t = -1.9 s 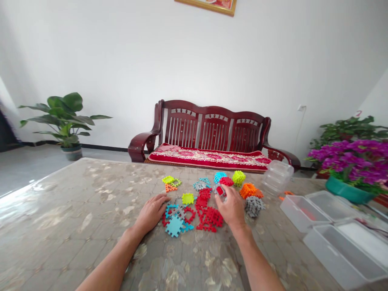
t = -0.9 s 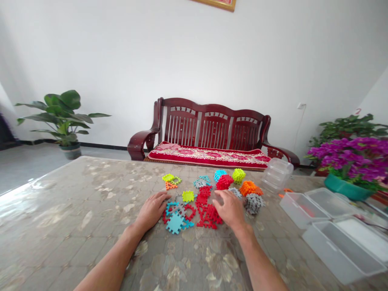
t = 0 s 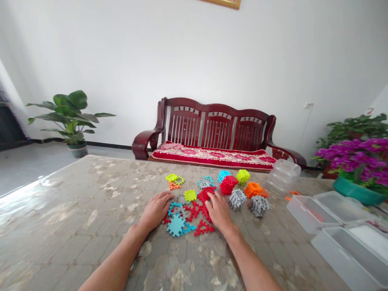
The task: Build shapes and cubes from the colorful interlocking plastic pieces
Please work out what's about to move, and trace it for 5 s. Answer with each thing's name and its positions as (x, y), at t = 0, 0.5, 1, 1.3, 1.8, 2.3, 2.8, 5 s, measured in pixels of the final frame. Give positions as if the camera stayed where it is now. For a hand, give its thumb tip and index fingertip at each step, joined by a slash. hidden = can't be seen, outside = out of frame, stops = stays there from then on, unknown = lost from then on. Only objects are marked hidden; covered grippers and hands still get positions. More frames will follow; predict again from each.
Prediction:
lime green square piece: (190, 195) (190, 195) (190, 195) (190, 195) (190, 195) (188, 192) (208, 198) (252, 170)
right hand: (208, 201)/(208, 193) (211, 202)/(206, 194) (208, 207)/(204, 197) (210, 210)/(205, 198) (194, 206)/(191, 194) (190, 196)/(186, 193) (212, 193)/(207, 190) (250, 172)/(255, 167)

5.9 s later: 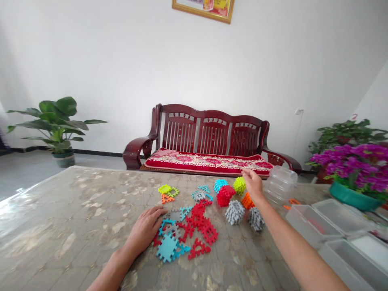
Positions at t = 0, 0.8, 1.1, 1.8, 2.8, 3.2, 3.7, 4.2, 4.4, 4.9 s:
light blue solid square piece: (167, 248) (167, 248) (174, 247) hidden (171, 226) stops
gray square piece: hidden hidden (148, 227) (148, 227) hidden hidden hidden hidden (151, 216) (151, 211)
blue square frame piece: (167, 227) hidden hidden hidden (160, 207) (161, 206) (161, 206) (161, 206) (161, 206) (169, 208)
left hand: (162, 217)/(168, 213) (165, 218)/(172, 215) (177, 262)/(188, 234) (175, 220)/(185, 215) (154, 208)/(158, 199) (145, 214)/(152, 204) (155, 211)/(153, 200) (157, 213)/(152, 208) (157, 213)/(154, 207) (156, 202)/(152, 200)
right hand: (244, 173)/(242, 170) (204, 228)/(201, 217) (204, 226)/(202, 216) (204, 224)/(203, 210) (207, 220)/(204, 209) (207, 221)/(202, 215) (206, 226)/(199, 219) (206, 227)/(198, 220) (206, 227)/(198, 221) (206, 227)/(200, 217)

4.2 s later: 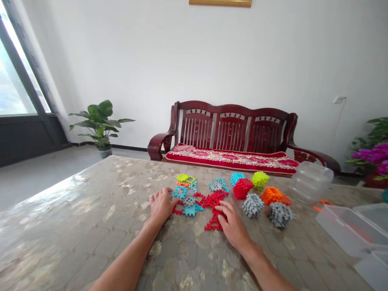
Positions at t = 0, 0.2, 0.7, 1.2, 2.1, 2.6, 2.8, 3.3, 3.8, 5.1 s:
gray square piece: hidden (172, 196) (172, 188) (206, 208) (225, 204) (254, 195) (254, 197) hidden hidden hidden
blue square frame piece: (180, 192) (180, 192) (187, 194) (186, 196) (186, 196) (186, 196) (186, 196) (186, 196) (187, 196) (190, 201)
left hand: (177, 198)/(172, 193) (176, 197)/(174, 192) (176, 186)/(172, 185) (206, 207)/(199, 203) (202, 200)/(200, 198) (171, 191)/(172, 185) (172, 192)/(173, 187) (173, 194)/(176, 190) (182, 195)/(184, 193) (210, 207)/(205, 211)
right hand: (222, 215)/(214, 208) (221, 215)/(214, 209) (222, 215)/(216, 205) (209, 225)/(208, 206) (228, 212)/(226, 198) (254, 199)/(258, 192) (254, 200)/(257, 194) (225, 222)/(222, 207) (227, 218)/(222, 205) (213, 223)/(213, 200)

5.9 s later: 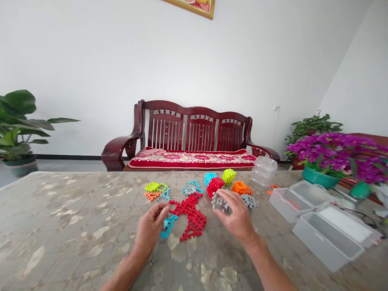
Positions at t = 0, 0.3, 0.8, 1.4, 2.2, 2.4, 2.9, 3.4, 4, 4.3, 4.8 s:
gray square frame piece: (221, 203) (253, 194) (248, 200) (248, 200) (247, 198) (246, 198) hidden hidden hidden hidden hidden
red square frame piece: (148, 224) (148, 224) (148, 224) (148, 224) (148, 224) (148, 224) (148, 224) (150, 227) (152, 230) (153, 232) (152, 229)
orange triangle piece: (152, 196) (152, 196) (152, 196) (152, 196) (152, 196) (152, 196) (152, 196) (152, 196) (152, 196) (145, 198) (138, 196)
blue triangle piece: (166, 194) (166, 194) (166, 194) (166, 194) (166, 194) (166, 194) (166, 194) (166, 194) (161, 197) (156, 201) (154, 201)
left hand: (170, 207)/(169, 210) (134, 199)/(133, 198) (139, 202)/(139, 200) (138, 203)/(140, 200) (138, 204)/(141, 201) (139, 204)/(140, 201) (139, 208)/(145, 204) (156, 213)/(158, 207) (151, 214)/(155, 211) (159, 218)/(154, 217) (154, 216)/(155, 213)
right hand: (218, 207)/(217, 192) (249, 196)/(250, 185) (246, 199)/(246, 189) (248, 201)/(252, 192) (244, 199)/(250, 188) (245, 199)/(250, 188) (200, 223)/(196, 208) (193, 230)/(189, 214) (192, 232)/(188, 218) stops

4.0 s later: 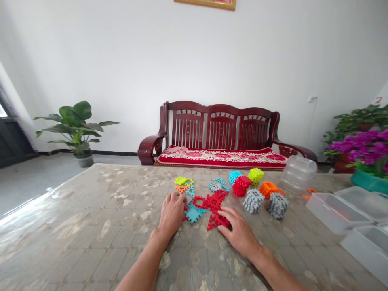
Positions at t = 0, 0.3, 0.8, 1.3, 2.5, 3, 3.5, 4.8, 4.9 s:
gray square piece: hidden hidden hidden (181, 204) (223, 216) (239, 204) (285, 195) hidden hidden
red square frame piece: (186, 219) (187, 221) (186, 218) (180, 219) stops
orange triangle piece: (181, 189) (177, 190) (173, 188) stops
blue triangle piece: (190, 191) (186, 194) (185, 194) (182, 195) (179, 199) stops
left hand: (183, 204)/(186, 202) (190, 209)/(185, 207) (186, 207)/(186, 204) (179, 208)/(182, 209) (224, 213)/(220, 212) (217, 204)/(213, 203) (182, 196)/(181, 192) (164, 197)/(166, 193) (164, 197)/(167, 194)
right hand: (221, 226)/(217, 212) (221, 225)/(216, 214) (222, 225)/(216, 214) (221, 224)/(216, 214) (226, 220)/(220, 202) (240, 210)/(236, 194) (285, 200)/(281, 187) (227, 224)/(222, 206) (230, 221)/(223, 203)

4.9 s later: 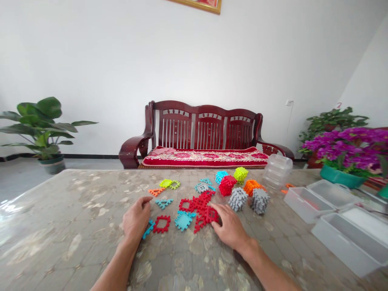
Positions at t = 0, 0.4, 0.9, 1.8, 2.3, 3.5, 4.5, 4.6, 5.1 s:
light blue solid square piece: (183, 221) (183, 221) (183, 221) (183, 221) (183, 221) (187, 210) (197, 208) (196, 207) (200, 205)
red interlocking piece: (211, 215) (212, 213) (210, 212) (231, 178) (230, 179) hidden hidden hidden hidden
right hand: (216, 221)/(209, 204) (213, 219)/(210, 202) (213, 218)/(209, 204) (234, 180)/(233, 170) (231, 179)/(228, 172) (194, 214)/(191, 215) (200, 213)/(196, 202) (200, 213)/(196, 202) (204, 211)/(199, 201)

